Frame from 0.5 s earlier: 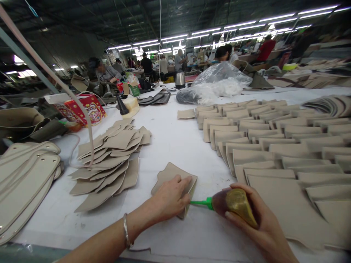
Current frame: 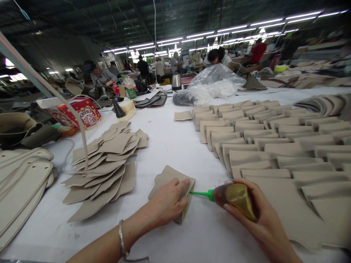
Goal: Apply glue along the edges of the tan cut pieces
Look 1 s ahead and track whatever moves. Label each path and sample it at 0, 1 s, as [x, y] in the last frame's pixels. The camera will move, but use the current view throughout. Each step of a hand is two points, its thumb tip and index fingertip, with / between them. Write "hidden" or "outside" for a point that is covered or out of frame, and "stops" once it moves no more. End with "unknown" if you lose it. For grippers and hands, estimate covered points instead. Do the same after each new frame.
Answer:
amber glue bottle with green nozzle: [233, 198] [233, 187]
right hand: [227, 200]/[233, 182] [228, 189]/[235, 174]

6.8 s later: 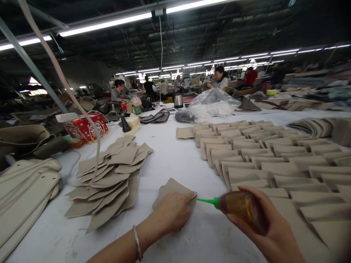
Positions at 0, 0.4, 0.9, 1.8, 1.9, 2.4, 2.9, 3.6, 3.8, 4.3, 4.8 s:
amber glue bottle with green nozzle: [239, 207] [226, 204] [229, 204] [231, 204] [230, 210] [230, 217] [229, 229] [236, 209] [234, 216] [234, 218] [231, 230]
right hand: [233, 210]/[240, 190] [219, 208]/[226, 189] [222, 205]/[228, 188] [225, 206]/[231, 191] [225, 211]/[229, 194] [224, 220]/[227, 201] [225, 231]/[227, 206] [229, 211]/[235, 194] [229, 216]/[233, 198] [230, 219]/[234, 202] [227, 230]/[230, 209]

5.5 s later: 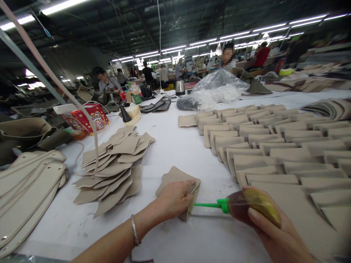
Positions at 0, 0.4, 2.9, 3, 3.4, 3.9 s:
amber glue bottle with green nozzle: [248, 207] [288, 194] hidden hidden hidden [244, 189]
tan cut piece: [178, 188] [183, 193] hidden hidden [185, 122] [185, 122]
left hand: [188, 193]/[196, 183] [182, 183]/[183, 174] unknown
right hand: [249, 203]/[245, 190] [306, 183]/[280, 174] unknown

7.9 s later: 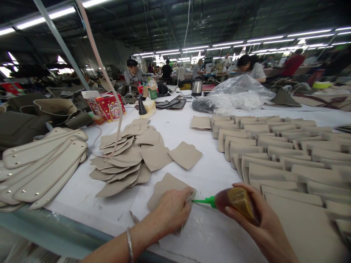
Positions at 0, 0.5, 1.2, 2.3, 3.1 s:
amber glue bottle with green nozzle: [235, 203] [235, 198] [233, 211] [233, 218] [235, 203]
right hand: [227, 202]/[235, 186] [229, 201]/[236, 186] [227, 214]/[231, 196] [228, 220]/[232, 202] [229, 205]/[236, 189]

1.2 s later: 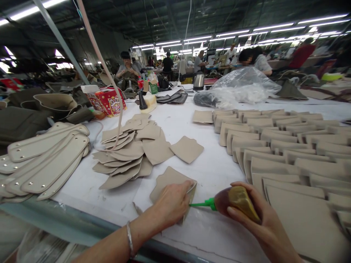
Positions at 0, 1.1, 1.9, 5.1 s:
amber glue bottle with green nozzle: [234, 203] [234, 209] [237, 195] hidden
tan cut piece: [173, 190] [173, 191] [173, 191] [202, 118]
tan cut piece: [187, 149] [187, 149] [187, 149] [193, 155]
left hand: [186, 194]/[195, 185] [186, 195]/[195, 186] [186, 194]/[195, 185] [199, 150]/[194, 143]
right hand: [229, 206]/[233, 189] [229, 211]/[233, 194] [231, 197]/[238, 182] unknown

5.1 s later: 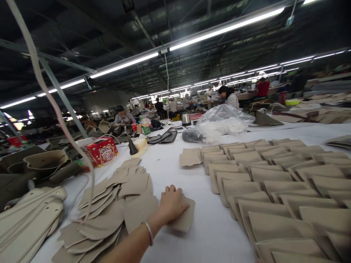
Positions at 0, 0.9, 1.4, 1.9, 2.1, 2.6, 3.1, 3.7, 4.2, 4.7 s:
tan cut piece: [181, 214] outside outside outside outside outside outside outside outside outside
left hand: [188, 203]/[183, 192] outside outside/[181, 257] outside/[177, 254] outside/[177, 255] outside/[176, 261] outside outside/[175, 259] outside/[174, 259] outside

